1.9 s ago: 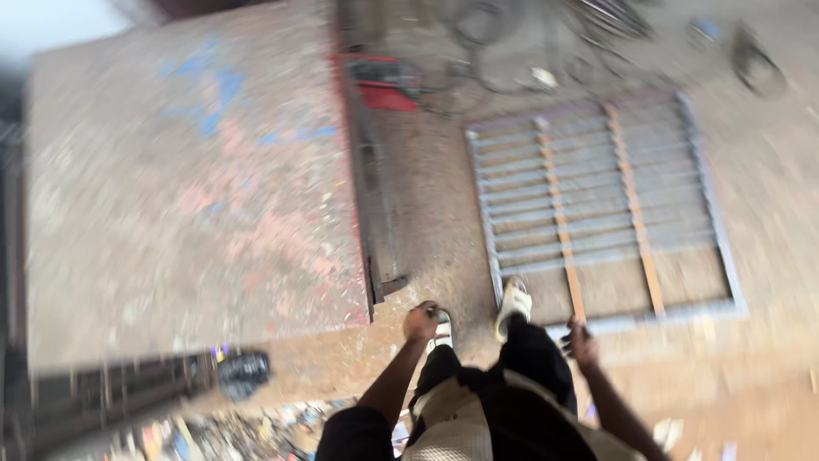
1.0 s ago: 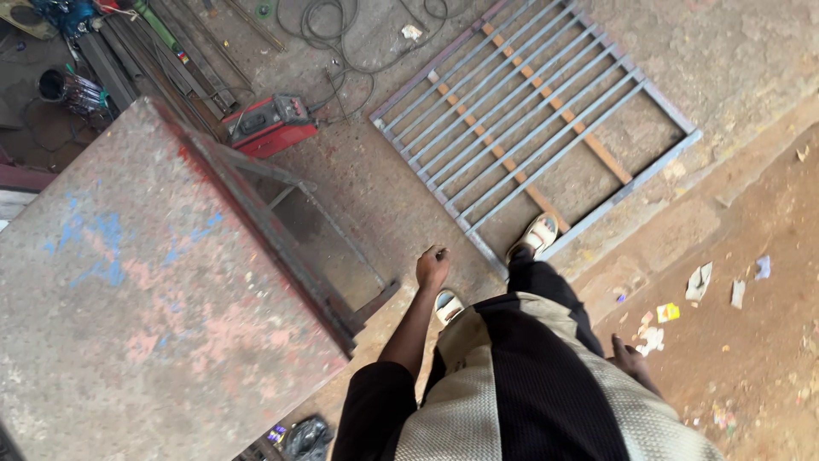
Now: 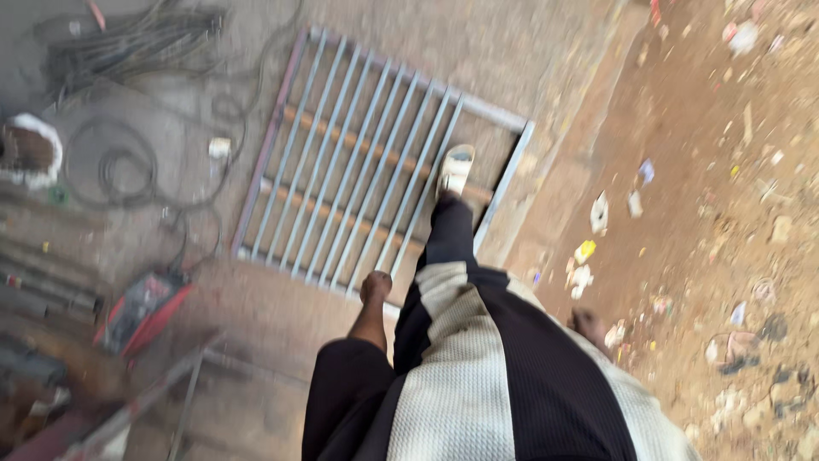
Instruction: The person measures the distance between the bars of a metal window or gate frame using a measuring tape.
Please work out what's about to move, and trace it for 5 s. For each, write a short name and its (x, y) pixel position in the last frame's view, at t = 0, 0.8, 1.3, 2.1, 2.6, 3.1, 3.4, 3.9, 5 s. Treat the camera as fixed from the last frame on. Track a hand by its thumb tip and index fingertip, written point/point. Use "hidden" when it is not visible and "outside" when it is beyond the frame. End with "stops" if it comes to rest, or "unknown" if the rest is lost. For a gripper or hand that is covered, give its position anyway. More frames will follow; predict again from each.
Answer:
left hand: (390, 269)/(386, 273) (434, 64)/(414, 86) outside outside outside outside outside outside unknown
right hand: (566, 295)/(566, 300) (658, 121)/(647, 130) outside outside outside outside outside outside outside

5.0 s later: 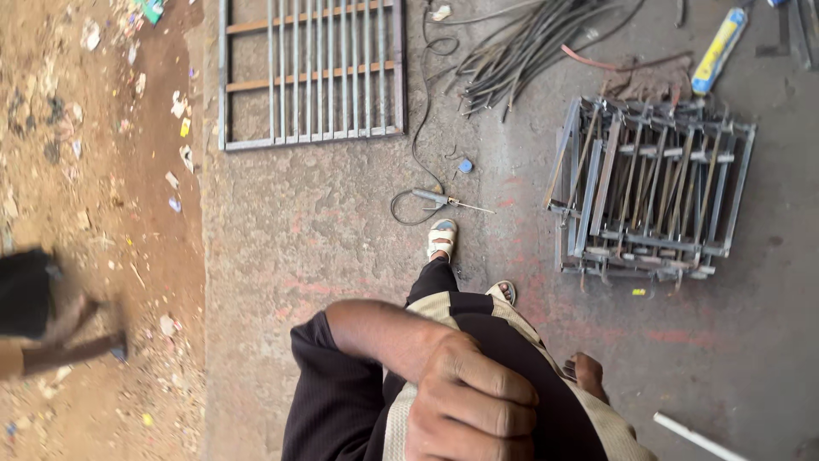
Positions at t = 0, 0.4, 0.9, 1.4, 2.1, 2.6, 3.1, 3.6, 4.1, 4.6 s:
left hand: (505, 446)/(507, 437) (420, 421)/(426, 433) (334, 344)/(345, 353) (236, 235)/(252, 245) (181, 274)/(219, 267) (227, 232)/(239, 215) (227, 167)/(235, 167) (306, 120)/(306, 121) (387, 111)/(392, 105) (385, 115)/(386, 111)
right hand: (572, 346)/(567, 349) (582, 330)/(575, 332) (532, 245)/(528, 248) (530, 271)/(525, 273) (501, 286)/(500, 289) (487, 228)/(486, 232) (443, 263)/(443, 270) (405, 145)/(412, 146) (467, 147)/(476, 139) (467, 172)/(474, 161)

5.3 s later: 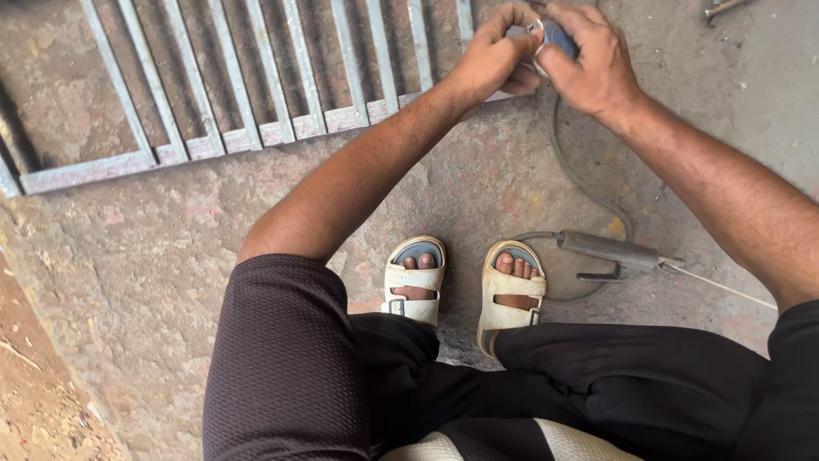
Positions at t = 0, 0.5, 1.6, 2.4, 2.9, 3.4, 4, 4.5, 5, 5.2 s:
blue and white tape measure: (554, 42) (643, 31) (619, 60) (732, 3) outside outside outside outside outside outside
left hand: (538, 30)/(539, 30) (467, 13)/(466, 32) (476, 120)/(477, 59) (480, 117)/(477, 46) (459, 104)/(461, 38) (443, 105)/(457, 49) (434, 97)/(453, 51) (430, 97)/(450, 54) stops
right hand: (550, 51)/(554, 6) (610, 31)/(628, 15) (620, 53)/(633, 56) (701, 23)/(729, 12) outside outside outside outside (634, 168)/(659, 161) (741, 137)/(757, 119)

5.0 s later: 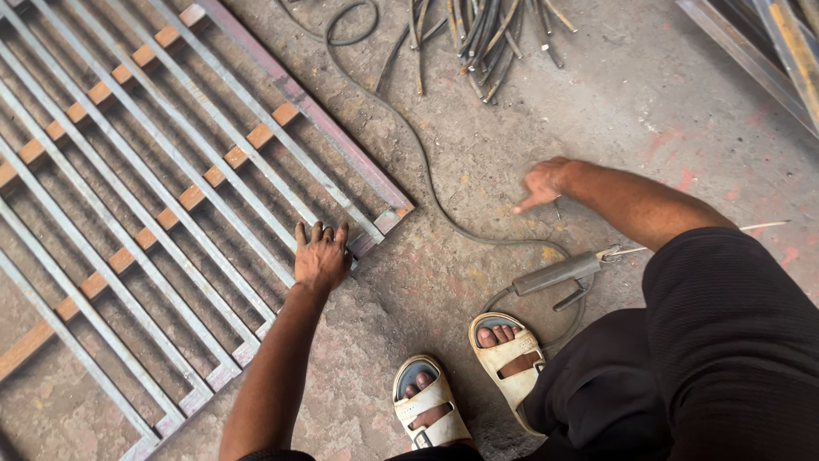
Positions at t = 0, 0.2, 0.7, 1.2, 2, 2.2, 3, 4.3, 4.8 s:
blue and white tape measure: (632, 28) (638, 31) (653, 39) (653, 39) (420, 188) (418, 204) (483, 146) (487, 144) (508, 129)
thin gray metal bar: (241, 92) (241, 92) (241, 92) (241, 92) (241, 92) (241, 92) (241, 92) (241, 92) (307, 164)
left hand: (351, 254)/(345, 222) (347, 254)/(342, 222) (360, 246)/(344, 212) (366, 249)/(348, 214) (394, 198)/(401, 201) (399, 201)/(411, 217) (350, 200)/(343, 210) (390, 224)/(347, 195) (360, 198)/(339, 192)
right hand: (522, 211)/(539, 195) (574, 149)/(575, 133) (517, 127)/(518, 119) (453, 212)/(463, 203) (418, 208)/(420, 186) (413, 218)/(418, 197) (470, 164)/(472, 156) (474, 153)/(482, 140) (488, 143)/(499, 131)

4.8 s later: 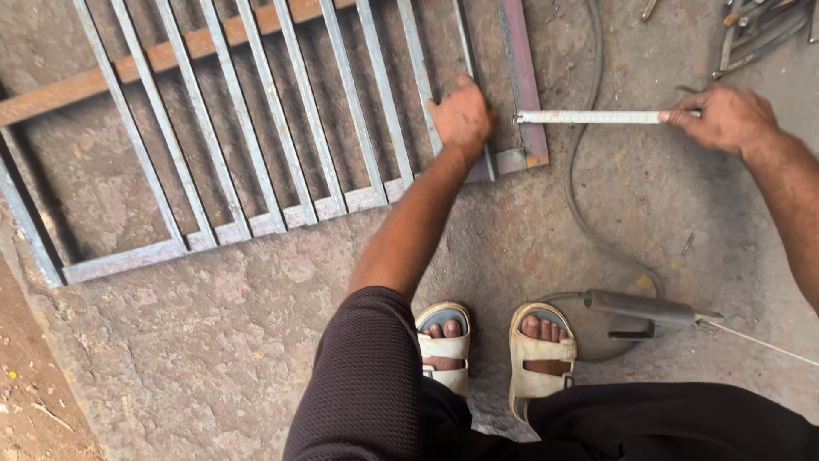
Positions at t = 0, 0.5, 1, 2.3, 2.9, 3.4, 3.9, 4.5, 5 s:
blue and white tape measure: (688, 115) (683, 116) (688, 114) (679, 122) (669, 118) stops
thin gray metal bar: (466, 45) (476, 27) (490, 82) (482, 58) (488, 98) (488, 99) (475, 50) (466, 2) outside
left hand: (485, 111)/(464, 91) (496, 104)/(466, 69) (500, 119)/(483, 125) (491, 83)/(472, 88) (493, 131)/(483, 134) (505, 131)/(487, 147) (481, 61)/(480, 75) (479, 66)/(478, 76) (477, 65)/(472, 74)
right hand: (661, 121)/(681, 113) (657, 125)/(675, 117) (665, 126)/(687, 114) (657, 136)/(678, 118) (648, 128)/(673, 116) (648, 128)/(671, 115) (649, 129)/(666, 117) (643, 135)/(659, 126) (640, 131)/(658, 122)

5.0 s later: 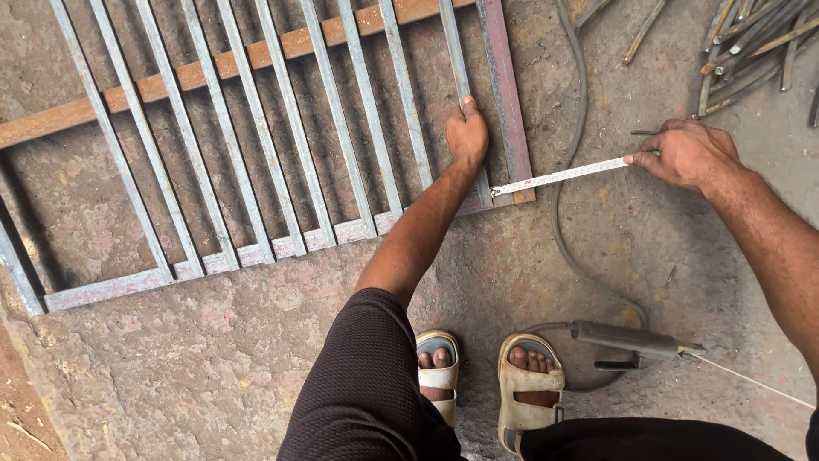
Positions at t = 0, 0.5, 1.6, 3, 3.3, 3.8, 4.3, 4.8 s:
blue and white tape measure: (650, 155) (674, 148) (651, 153) (649, 154) (650, 153) (649, 154) (649, 155) (667, 142)
thin gray metal bar: (454, 45) (467, 112) (474, 138) (473, 140) (473, 141) (474, 143) (474, 143) (476, 151)
left hand: (468, 96)/(463, 104) (479, 148)/(467, 158) (480, 168)/(474, 169) (477, 170)/(472, 170) (477, 170)/(472, 170) (477, 169)/(472, 170) (477, 169)/(471, 168) (443, 140)/(427, 124)
right hand: (627, 165)/(644, 156) (652, 159)/(674, 148) (633, 161)/(653, 149) (632, 163)/(655, 150) (633, 163)/(655, 151) (632, 164)/(654, 153) (632, 164)/(653, 153) (643, 152)/(669, 147)

